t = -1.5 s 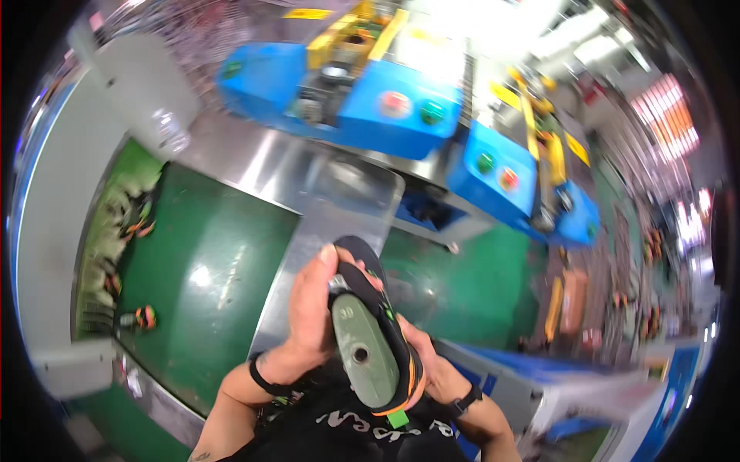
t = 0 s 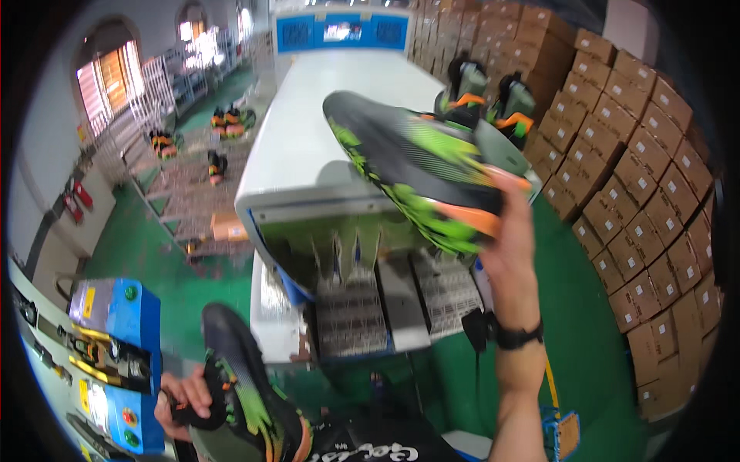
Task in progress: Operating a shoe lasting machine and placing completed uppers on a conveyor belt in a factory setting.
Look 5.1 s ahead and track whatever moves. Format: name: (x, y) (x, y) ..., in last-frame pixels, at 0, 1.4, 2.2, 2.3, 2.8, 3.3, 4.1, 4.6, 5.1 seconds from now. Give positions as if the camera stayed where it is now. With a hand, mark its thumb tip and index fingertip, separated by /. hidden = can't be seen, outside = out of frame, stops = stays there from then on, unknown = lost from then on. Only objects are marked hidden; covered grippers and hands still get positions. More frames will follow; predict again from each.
black and green sneaker on last: (249, 387) (361, 322) (298, 348) (298, 348) hidden hidden hidden hidden hidden
black and green sneaker on last: (422, 173) (440, 256) hidden hidden hidden hidden hidden hidden hidden
left hand: (158, 393)/(179, 399) (356, 276)/(363, 292) (293, 449)/(285, 438) outside/(282, 460) outside outside outside outside unknown
right hand: (496, 183)/(479, 173) (364, 392)/(378, 334) outside/(193, 456) unknown

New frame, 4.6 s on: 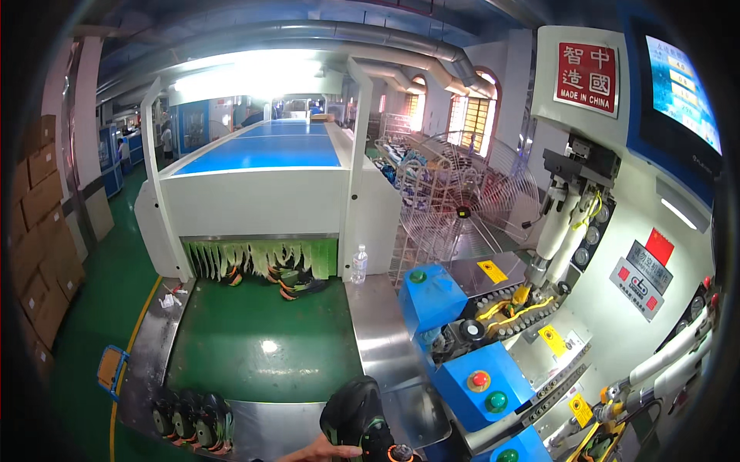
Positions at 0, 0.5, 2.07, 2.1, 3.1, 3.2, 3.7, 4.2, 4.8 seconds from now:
black and green sneaker on last: (361, 425) (376, 390) (501, 396) (503, 393) (510, 324) (509, 330) (504, 313) stops
black and green sneaker on last: hidden hidden (510, 324) (511, 325) (330, 361) (341, 361) (366, 377) (314, 438) (251, 416)
left hand: (355, 444)/(367, 429) (367, 410)/(383, 382) (511, 327)/(510, 311) (513, 327)/(513, 315) (308, 360)/(315, 361) (319, 358)/(328, 361) (344, 385)/(350, 372) (299, 441)/(296, 427) (232, 384)/(219, 365)
right hand: outside (381, 455)/(397, 436) (500, 440)/(512, 435) (500, 436)/(514, 431) (512, 320)/(522, 321) (511, 323)/(523, 325) (480, 392)/(499, 366) (397, 451)/(401, 439) (284, 367)/(288, 362)

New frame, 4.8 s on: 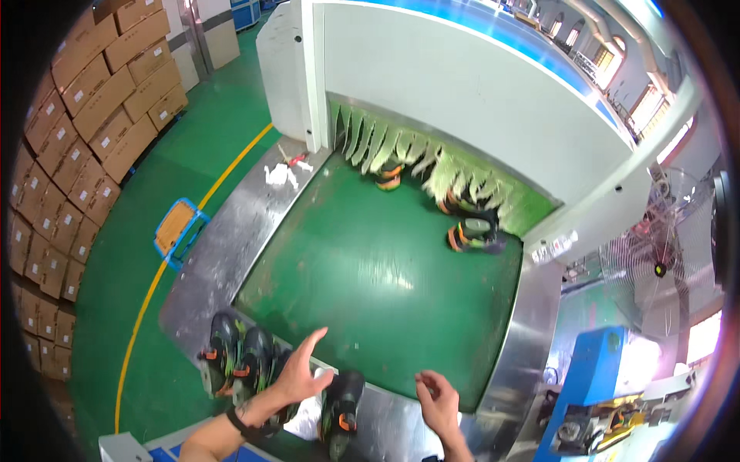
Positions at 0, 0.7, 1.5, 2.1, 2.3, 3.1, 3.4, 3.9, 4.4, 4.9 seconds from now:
black and green sneaker on last: (342, 410) (342, 410) (342, 410) (342, 410) (342, 410) (342, 410) (342, 410) (342, 410) (342, 410) (341, 426)
black and green sneaker on last: (390, 172) (375, 246) outside hidden hidden outside hidden hidden hidden hidden
left hand: (331, 370)/(322, 332) (339, 261)/(339, 242) outside unknown
right hand: (419, 383)/(425, 372) (392, 254)/(394, 245) outside unknown

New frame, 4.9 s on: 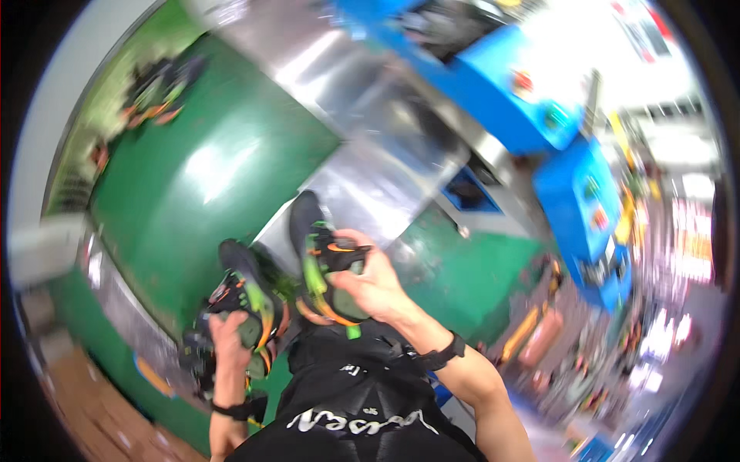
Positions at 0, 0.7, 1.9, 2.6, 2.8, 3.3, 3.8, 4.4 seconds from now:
black and green sneaker on last: (246, 303) outside hidden hidden hidden hidden hidden hidden
black and green sneaker on last: (324, 263) outside hidden hidden hidden hidden hidden hidden
black and green sneaker on last: (170, 91) (170, 91) (170, 91) (208, 86) (199, 91) (173, 271) (489, 206) (551, 88)
left hand: (248, 317)/(232, 284) outside (155, 242)/(142, 237) (166, 248)/(154, 242) (157, 235)/(145, 234) (190, 289)/(196, 248) (439, 167)/(414, 141) outside
right hand: (336, 278)/(338, 234) outside (159, 150)/(182, 132) (216, 68)/(240, 66) (206, 75)/(217, 82) (219, 317)/(192, 225) (511, 239)/(507, 192) (573, 131)/(573, 123)

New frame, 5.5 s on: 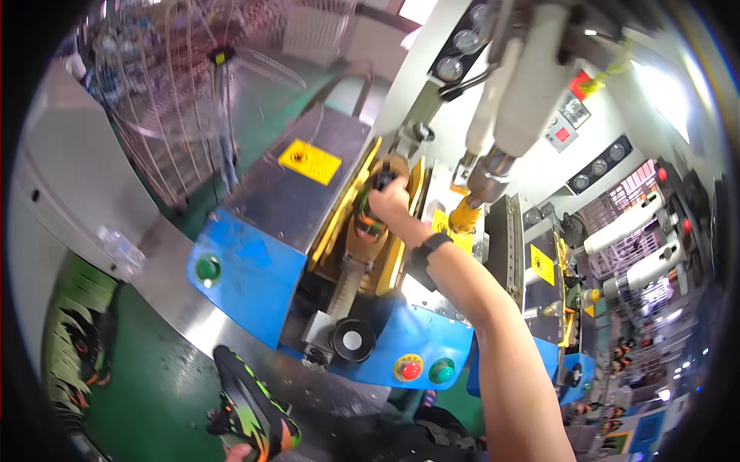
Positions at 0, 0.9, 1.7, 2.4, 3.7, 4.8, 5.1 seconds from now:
black and green sneaker on last: (252, 410) outside outside outside outside outside outside
black and green sneaker on last: (376, 202) (399, 249) hidden hidden hidden hidden hidden
black and green sneaker on last: (97, 347) (97, 347) (97, 347) (98, 384) outside (119, 420) (119, 420)
left hand: (239, 448)/(239, 429) outside outside (159, 461)/(148, 459) outside outside outside
right hand: (375, 193)/(397, 184) (403, 455)/(390, 441) (128, 434)/(122, 427) (89, 391)/(84, 379) outside outside/(281, 456) (255, 461)/(251, 446)

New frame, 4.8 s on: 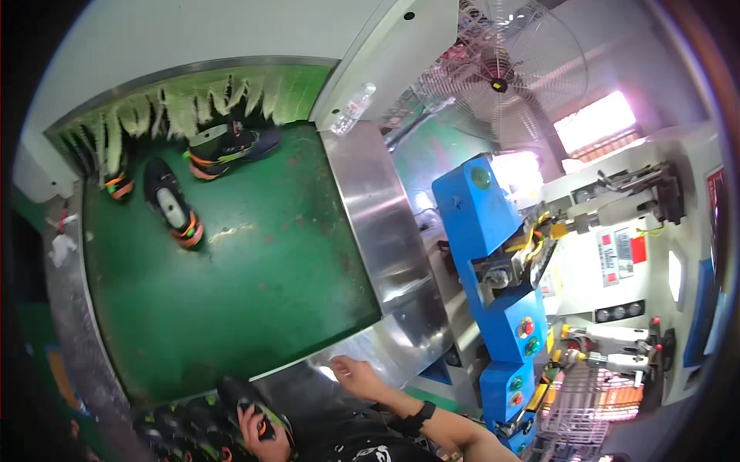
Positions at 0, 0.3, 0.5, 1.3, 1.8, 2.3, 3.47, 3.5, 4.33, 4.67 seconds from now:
black and green sneaker on last: (231, 149) (231, 149) (231, 149) (284, 228) (367, 450) (473, 417) (473, 375) (473, 375) (509, 390) (538, 356)
left hand: (273, 421)/(259, 412) (270, 420)/(242, 410) (268, 417)/(255, 409) (273, 422)/(262, 412) outside/(340, 415) (454, 444)/(442, 400) (456, 404)/(455, 377) (456, 405)/(455, 377) (508, 390)/(491, 361) (530, 261)/(523, 230)
right hand: (333, 369)/(332, 359) (333, 345)/(331, 330) (273, 278)/(282, 267) (318, 233)/(311, 229) outside/(436, 427) (486, 446)/(491, 413) (483, 428)/(494, 393) (482, 427)/(494, 393) (505, 421)/(506, 396) (536, 403)/(533, 385)

